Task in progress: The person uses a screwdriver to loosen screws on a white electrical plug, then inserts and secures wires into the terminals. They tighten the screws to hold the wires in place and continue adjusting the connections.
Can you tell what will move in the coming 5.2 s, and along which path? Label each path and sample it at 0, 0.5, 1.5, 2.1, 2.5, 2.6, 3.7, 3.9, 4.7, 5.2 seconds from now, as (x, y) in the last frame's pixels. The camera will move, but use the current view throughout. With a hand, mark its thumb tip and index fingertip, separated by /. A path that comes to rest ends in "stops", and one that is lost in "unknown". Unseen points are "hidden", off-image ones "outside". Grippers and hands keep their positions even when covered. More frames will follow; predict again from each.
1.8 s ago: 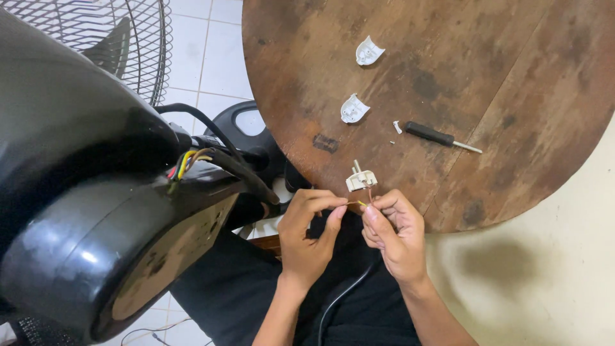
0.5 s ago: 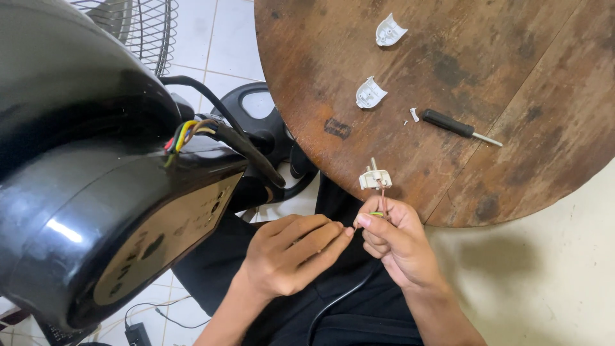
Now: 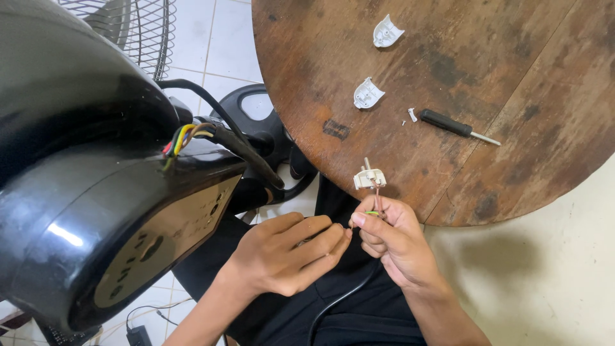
white two-pin plug insert: (369, 178) (367, 179) (376, 192) (374, 195) (370, 202) (366, 206) (367, 196) (365, 199) (359, 244) (385, 205)
black power cord with stripped wires: (357, 287) (358, 287) (353, 279) (355, 293) (351, 289) (349, 289) (348, 310) (351, 314) (328, 292) (356, 272)
left hand: (344, 235)/(337, 238) (338, 238)/(338, 233) (342, 254)/(332, 230) (347, 248)/(343, 243) (347, 258)/(338, 248) (344, 255)/(339, 251) (339, 256)/(348, 251) (335, 249)/(344, 247) (345, 273)/(348, 276) (352, 264)/(340, 241)
right hand: (361, 216)/(360, 224) (359, 218)/(360, 225) (363, 230)/(363, 228) (363, 233)/(363, 238) (359, 244)/(360, 243) (358, 247)/(359, 245) (360, 236)/(360, 246) (359, 240)/(361, 248) (359, 274)/(359, 267) (377, 247)/(377, 242)

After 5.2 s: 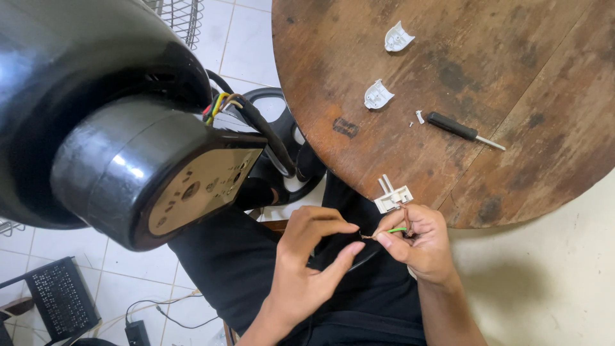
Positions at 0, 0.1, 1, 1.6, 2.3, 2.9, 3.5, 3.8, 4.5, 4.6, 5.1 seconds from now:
white two-pin plug insert: (393, 198) (395, 197) (376, 142) (381, 142) (381, 140) (380, 141) (388, 139) (389, 138) (394, 139) (394, 140) (396, 145)
black power cord with stripped wires: (363, 261) (366, 259) (371, 210) (375, 202) (377, 211) (377, 214) (376, 213) (375, 212) (377, 216) (376, 216) (373, 220)
small metal screw: (411, 124) (411, 124) (411, 124) (411, 124) (411, 124) (407, 124) (407, 142) (394, 154) (391, 155) (391, 156) (395, 159)
left hand: (361, 248)/(350, 225) (365, 249)/(355, 227) (370, 165)/(370, 163) (372, 163)/(371, 160) (369, 159)/(369, 156) (370, 162)/(369, 157) (383, 156)/(387, 147) (385, 151)/(385, 140) (391, 153)/(391, 146) (394, 155)/(392, 148) (397, 159)/(396, 153)
right hand: (384, 238)/(384, 234) (384, 237)/(384, 233) (419, 145)/(418, 137) (410, 122)/(421, 121) (414, 126)/(425, 121) (409, 124)/(416, 123) (411, 140)/(416, 138) (404, 157)/(406, 147) (399, 155)/(408, 142) (401, 156)/(407, 142) (404, 159)/(403, 153)

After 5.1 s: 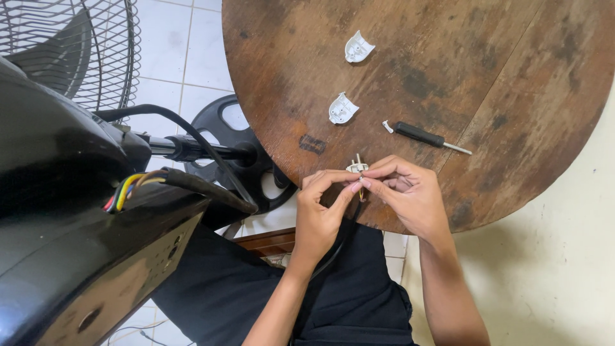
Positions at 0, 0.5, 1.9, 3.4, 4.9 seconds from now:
white two-pin plug insert: (357, 168) (360, 170) (365, 176) (371, 177) (370, 197)
black power cord with stripped wires: (338, 250) (336, 250) (333, 256) (334, 264) (337, 286)
small metal screw: (361, 177) (360, 182) (367, 192) (362, 200) (377, 216)
left hand: (358, 186)/(357, 178) (358, 190)/(354, 180) (360, 194)/(351, 185) (355, 211)/(353, 202) (369, 226)/(369, 219)
right hand: (368, 181)/(367, 174) (368, 187)/(369, 180) (375, 195)/(402, 188) (368, 207)/(386, 206) (385, 219)/(394, 215)

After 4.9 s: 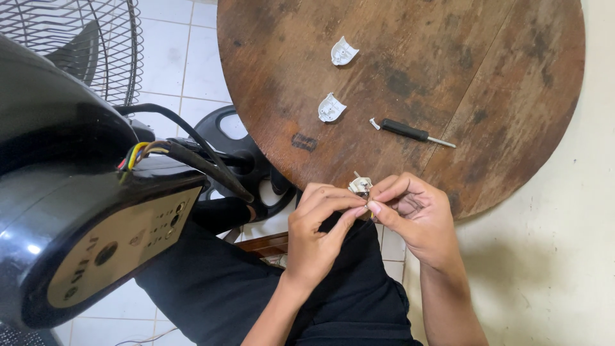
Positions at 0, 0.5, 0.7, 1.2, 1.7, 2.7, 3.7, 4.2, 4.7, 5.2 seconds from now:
white two-pin plug insert: (360, 185) (362, 189) (360, 190) (370, 188) (365, 187) (360, 190) (356, 203) (353, 199) (360, 199) (359, 209)
black power cord with stripped wires: (332, 269) (337, 269) (339, 269) (349, 269) (348, 268) (351, 264) (342, 268) (346, 268) (354, 261) (360, 264)
small metal screw: (368, 204) (371, 212) (371, 212) (371, 214) (360, 211) (361, 215) (358, 230) (354, 222) (358, 219) (363, 229)
left hand: (360, 211)/(359, 204) (362, 216)/(362, 209) (364, 217)/(364, 210) (367, 223)/(361, 214) (357, 218)/(357, 213) (357, 221)/(350, 214) (356, 240)/(354, 233) (348, 231)/(345, 221) (352, 227)/(349, 218) (358, 234)/(357, 227)
right hand: (376, 206)/(384, 201) (381, 212)/(385, 205) (381, 213)/(384, 206) (380, 218)/(395, 220) (364, 219)/(377, 217) (369, 218)/(368, 210) (367, 233)/(367, 226) (362, 227)/(361, 218) (364, 230)/(369, 215) (373, 239)/(374, 227)

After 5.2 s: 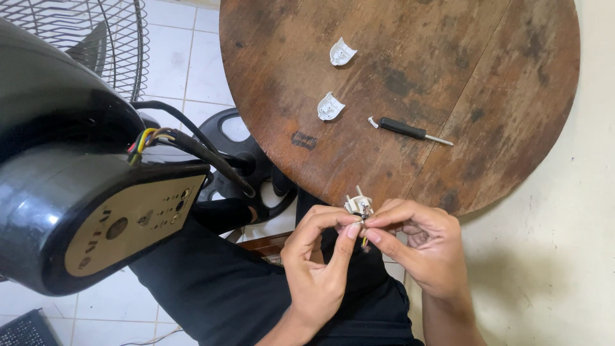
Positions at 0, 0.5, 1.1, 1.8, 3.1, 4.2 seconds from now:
white two-pin plug insert: (358, 204) (369, 206) (370, 204) (369, 199) (379, 191) (378, 200)
black power cord with stripped wires: (359, 258) (365, 260) (371, 254) (364, 258) (375, 260) (378, 260)
small metal screw: (362, 224) (370, 237) (369, 232) (364, 229) (374, 227) (373, 230)
left hand: (357, 228)/(356, 221) (364, 241)/(363, 237) (359, 244)/(359, 233) (355, 238)/(356, 224) (363, 236)/(363, 225) (371, 237)/(361, 223)
right hand: (372, 234)/(373, 221) (377, 238)/(380, 227) (379, 230)/(397, 223) (366, 234)/(387, 233) (378, 226)/(401, 223) (376, 240)/(386, 229)

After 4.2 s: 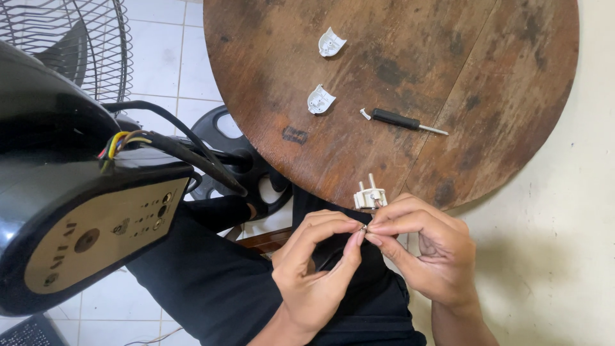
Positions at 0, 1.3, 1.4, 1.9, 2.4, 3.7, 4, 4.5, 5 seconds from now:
white two-pin plug insert: (370, 198) (361, 201) (363, 200) (361, 195) (356, 197) (354, 198) (353, 195) (352, 199) (358, 209)
black power cord with stripped wires: (370, 259) (362, 255) (362, 253) (359, 248) (360, 247) (362, 242) (315, 270) (308, 273) (332, 260)
small metal screw: (365, 229) (370, 232) (370, 230) (367, 221) (364, 222) (375, 223) (378, 213) (369, 211) (369, 222)
left hand: (363, 236)/(352, 223) (362, 234)/(355, 232) (362, 234)/(355, 230) (356, 227)/(354, 223) (354, 228)/(351, 225) (357, 233)/(359, 224) (347, 208)/(352, 173) (353, 220)/(347, 192) (357, 226)/(357, 196)
right hand: (369, 239)/(378, 227) (384, 232)/(379, 222) (384, 230)/(380, 221) (377, 230)/(381, 221) (372, 229)/(378, 223) (385, 220)/(392, 220) (387, 213)/(394, 211) (375, 217)/(383, 213) (368, 229)/(384, 226)

